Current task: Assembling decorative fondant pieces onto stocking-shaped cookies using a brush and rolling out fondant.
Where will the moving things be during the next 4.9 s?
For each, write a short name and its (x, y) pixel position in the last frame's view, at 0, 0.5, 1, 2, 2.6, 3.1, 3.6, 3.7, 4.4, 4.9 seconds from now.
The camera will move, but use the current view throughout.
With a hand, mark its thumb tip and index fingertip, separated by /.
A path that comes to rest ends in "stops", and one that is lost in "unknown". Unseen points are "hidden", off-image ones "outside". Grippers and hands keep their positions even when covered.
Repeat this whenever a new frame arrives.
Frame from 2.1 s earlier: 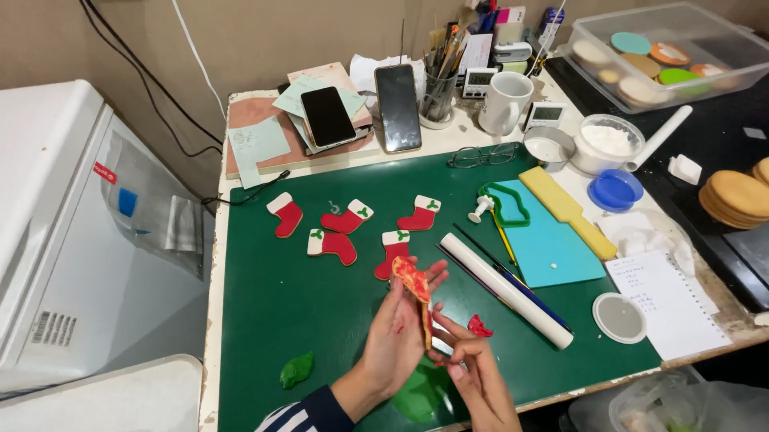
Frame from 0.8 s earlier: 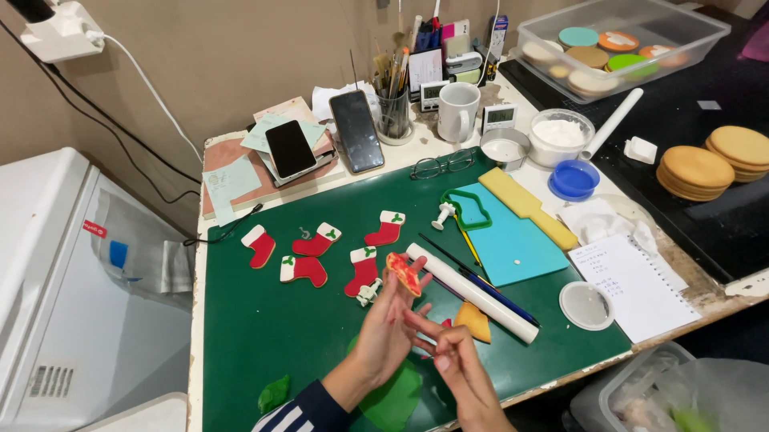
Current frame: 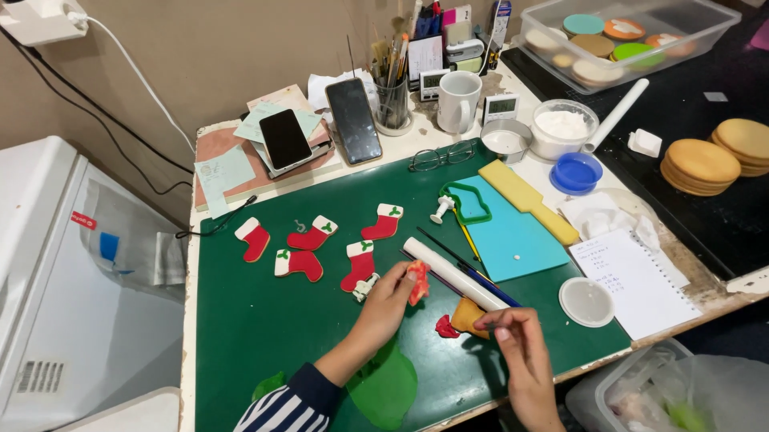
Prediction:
large broken stocking cookie piece: (469, 317) (469, 317) (473, 318) (430, 309) (435, 317) (438, 322) (441, 327) (441, 327) (447, 325) (437, 326)
small metal blade: (490, 324) (502, 327) (536, 327) (446, 346) (451, 351) (455, 345) (461, 343) (462, 342) (476, 325) (459, 337)
red and white fondant scrap: hidden hidden hidden (434, 304) (438, 313) (441, 317) (445, 322) (445, 323) (457, 318) (443, 323)
left hand: (413, 272)/(428, 274) (476, 337)/(452, 293) (488, 341)/(463, 307) (434, 336)/(429, 289) (438, 350)/(431, 295) (442, 357)/(434, 300) (444, 362)/(438, 305) (444, 361)/(438, 307) (431, 342)/(438, 301) (440, 348)/(436, 305)
right hand: (502, 328)/(497, 328) (515, 331)/(512, 333) (547, 330)/(545, 328) (453, 347)/(451, 350) (452, 359)/(453, 354) (455, 355)/(459, 349) (462, 346)/(462, 342) (465, 343)/(463, 341) (477, 330)/(482, 325) (463, 341)/(461, 340)

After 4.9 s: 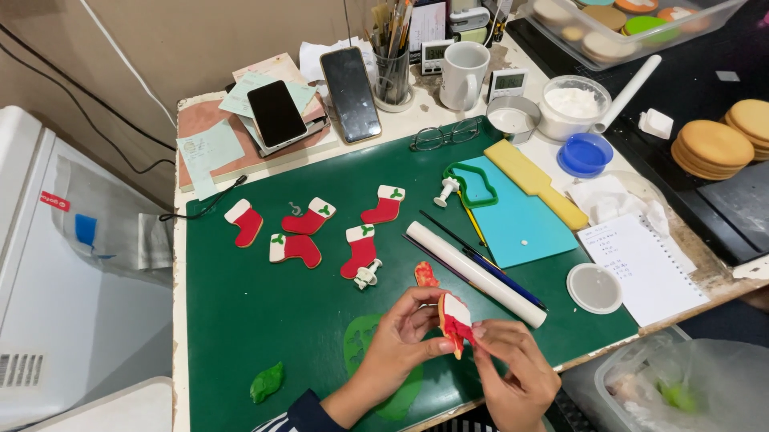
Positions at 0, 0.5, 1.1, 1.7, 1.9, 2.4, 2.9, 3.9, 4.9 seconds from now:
small broken cookie piece with red smears: (425, 275) (425, 275) (425, 275) (425, 275) (425, 275) hidden hidden hidden (389, 300)
large broken stocking cookie piece: (453, 323) (456, 329) (455, 324) (452, 322) (463, 330) (411, 276) (408, 275) (415, 283) (388, 299)
small metal blade: (473, 332) (478, 330) (492, 307) (472, 333) (488, 307) (454, 306) (463, 317) hidden hidden
red and white fondant scrap: (459, 319) (465, 320) (468, 305) (461, 320) (479, 294) (442, 304) (447, 312) (441, 324) hidden
red fondant lump: hidden hidden hidden hidden hidden (451, 316) (450, 321) (448, 335) hidden
left hand: (454, 344)/(446, 297) (452, 349)/(454, 302) (447, 336)/(458, 299) (452, 339)/(452, 296) (461, 351)/(465, 303) (404, 292)/(396, 252) (400, 289)/(392, 249) (419, 302)/(403, 266) (356, 395)/(340, 329)
right hand: (477, 336)/(475, 336) (479, 334)/(478, 333) (494, 316)/(504, 313) (474, 331)/(477, 336) (492, 312)/(496, 320) (469, 313)/(466, 311) (473, 329)/(474, 331) (534, 295)/(537, 273) (417, 289)/(407, 259)

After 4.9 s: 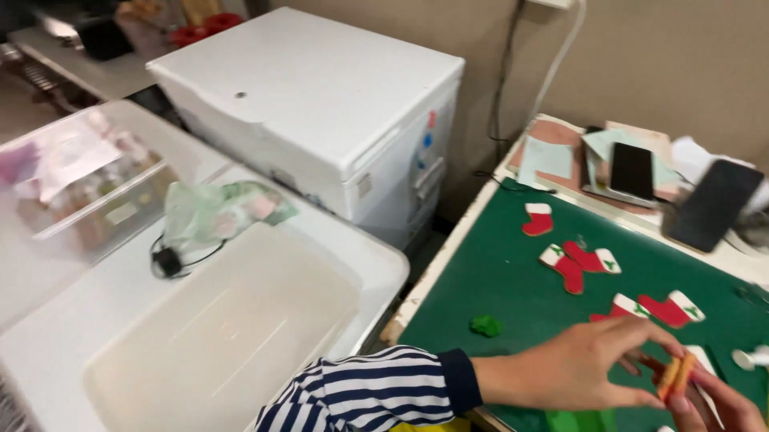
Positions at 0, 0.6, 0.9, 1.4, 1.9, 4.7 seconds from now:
small broken cookie piece with red smears: (668, 378) (529, 356) (506, 349) (430, 355) (229, 404) hidden
large broken stocking cookie piece: (681, 377) (538, 354) (515, 347) (440, 353) (238, 394) hidden
translucent rectangular container lid: (226, 332) (226, 332) (223, 338) (189, 317) (172, 312) hidden
left hand: (657, 406)/(680, 356) (515, 397)/(521, 344) (345, 356)/(318, 323) (247, 308)/(222, 312) (238, 297)/(209, 302) (476, 369)/(486, 342)
right hand: (675, 397)/(685, 368) (535, 386)/(539, 340) (503, 372)/(506, 342) (436, 371)/(438, 347) (233, 416)/(239, 397) outside

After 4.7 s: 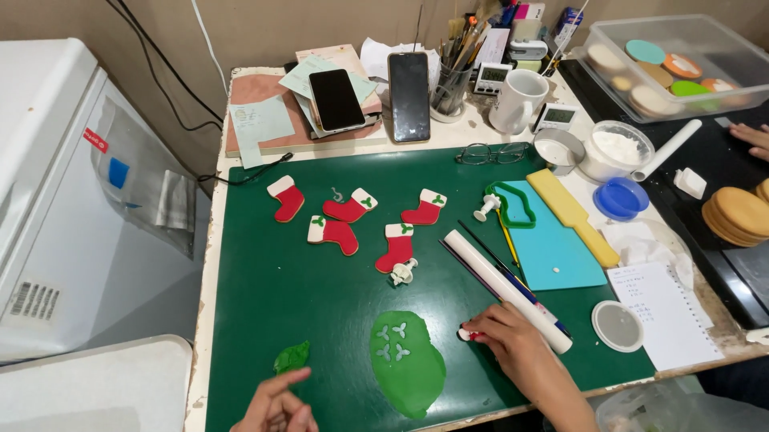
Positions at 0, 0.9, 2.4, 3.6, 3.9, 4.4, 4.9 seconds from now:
red and white fondant scrap: (467, 335) (573, 312) stops
red fondant lump: (475, 337) (579, 317) stops
white holly plunger cutter: (402, 272) (402, 272) (412, 305) (419, 320) (418, 319) (415, 316) (410, 310)
left hand: (309, 407)/(305, 368) (299, 371)/(289, 337) (411, 315)/(402, 288) (411, 328)/(400, 309) (411, 328)/(399, 311) (410, 324)/(395, 307) (407, 316)/(389, 306)
right hand: (474, 337)/(463, 330) (465, 306)/(455, 282) (410, 303)/(405, 298) (416, 306)/(411, 301) (416, 308)/(412, 300) (416, 310)/(415, 301) (413, 306)/(407, 304)

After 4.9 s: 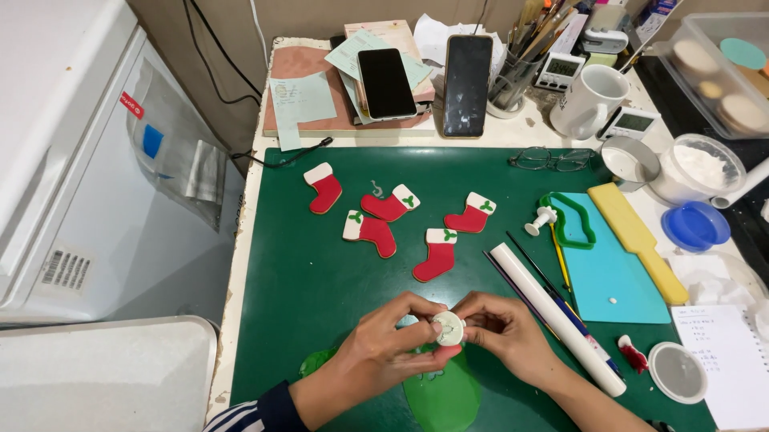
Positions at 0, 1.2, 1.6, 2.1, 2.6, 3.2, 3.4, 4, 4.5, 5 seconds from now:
white holly plunger cutter: (448, 329) (469, 330) (453, 357) (456, 349) hidden hidden hidden (452, 360) (457, 351) (468, 356)
left hand: (451, 344)/(436, 334) (436, 340)/(418, 331) (409, 331)/(451, 340) (446, 349)/(446, 357) (453, 348)/(444, 364) (452, 350)/(438, 366) (449, 357)/(444, 368) (415, 332)/(449, 336) (426, 333)/(456, 324) (466, 382)/(466, 345)
right hand: (457, 330)/(448, 325) (468, 336)/(463, 331) (455, 361)/(451, 356) (456, 359)/(468, 367) (447, 362)/(469, 366) (451, 360)/(461, 367) (449, 362)/(453, 370) (445, 363)/(443, 365) (452, 354)/(448, 357) (476, 355)/(468, 335)

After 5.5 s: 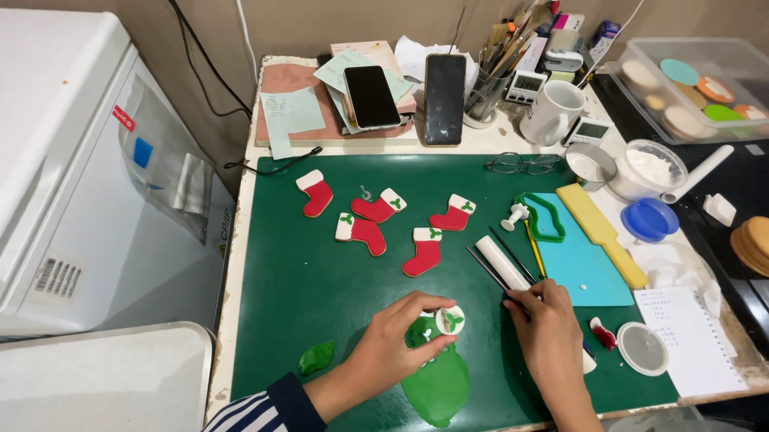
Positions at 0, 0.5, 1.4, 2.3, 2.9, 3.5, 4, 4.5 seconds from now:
white holly plunger cutter: (449, 319) (448, 313) (448, 312) (450, 315) (447, 318) (462, 311) (474, 289) (495, 282)
thin purple paintbrush: (506, 289) (503, 291) (542, 310) (540, 307) (477, 272) stops
red stocking cookie with plain white cuff: (316, 193) (316, 193) (316, 193) (316, 193) (316, 193) (316, 193) (314, 191) (345, 262)
green fondant holly cutout: (453, 320) (451, 314) (453, 315) (455, 317) (450, 322) (463, 321) (471, 298) (487, 293)
left hand: (453, 337)/(454, 306) (448, 333)/(450, 295) (449, 333)/(434, 282) (448, 337)/(437, 287) (453, 339)/(437, 286) (445, 335)/(438, 255) (320, 210)/(298, 181) (348, 292)/(326, 243)
right hand: (510, 304)/(512, 292) (505, 298)/(505, 296) (521, 312)/(513, 309) (525, 313)/(515, 309) (479, 305)/(469, 278) (465, 321)/(456, 286) (478, 301)/(482, 266) (498, 293)/(506, 260)

